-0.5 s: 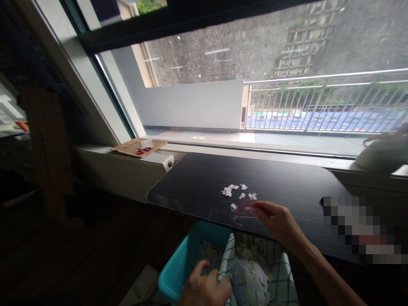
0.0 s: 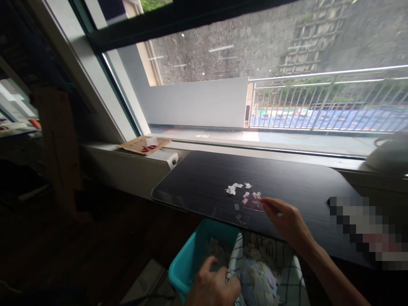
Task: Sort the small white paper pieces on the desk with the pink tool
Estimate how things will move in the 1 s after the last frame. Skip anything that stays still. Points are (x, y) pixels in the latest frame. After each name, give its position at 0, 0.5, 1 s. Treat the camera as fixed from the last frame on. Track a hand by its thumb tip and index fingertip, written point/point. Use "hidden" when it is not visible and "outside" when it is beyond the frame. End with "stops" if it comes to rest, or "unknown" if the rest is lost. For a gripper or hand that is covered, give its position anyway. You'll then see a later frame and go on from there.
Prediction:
translucent pink plastic tool: (254, 203) (244, 220) (254, 198)
left hand: (230, 286)/(229, 294) (235, 282)/(234, 295) (219, 286)/(219, 292)
right hand: (264, 205)/(259, 203) (255, 222)/(251, 220) (265, 200)/(260, 198)

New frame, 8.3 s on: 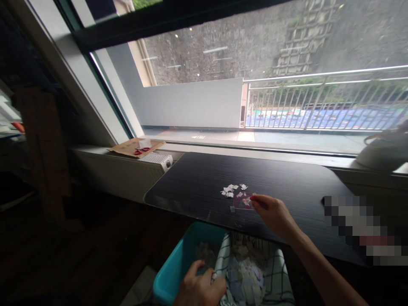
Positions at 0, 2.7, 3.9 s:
translucent pink plastic tool: (244, 201) (264, 207) (239, 189)
right hand: (252, 202)/(248, 201) (274, 206)/(270, 206) (249, 189)/(246, 188)

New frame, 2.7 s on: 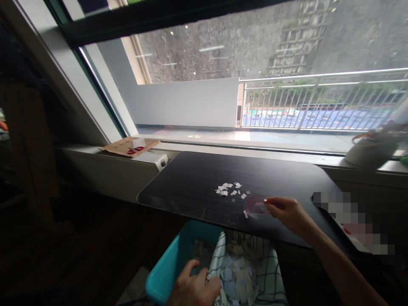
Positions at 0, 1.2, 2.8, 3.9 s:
translucent pink plastic tool: (256, 205) (233, 188) (241, 194) (228, 211)
right hand: (266, 204)/(262, 204) (242, 188)/(239, 187) (250, 194)/(246, 194) (239, 210)/(235, 211)

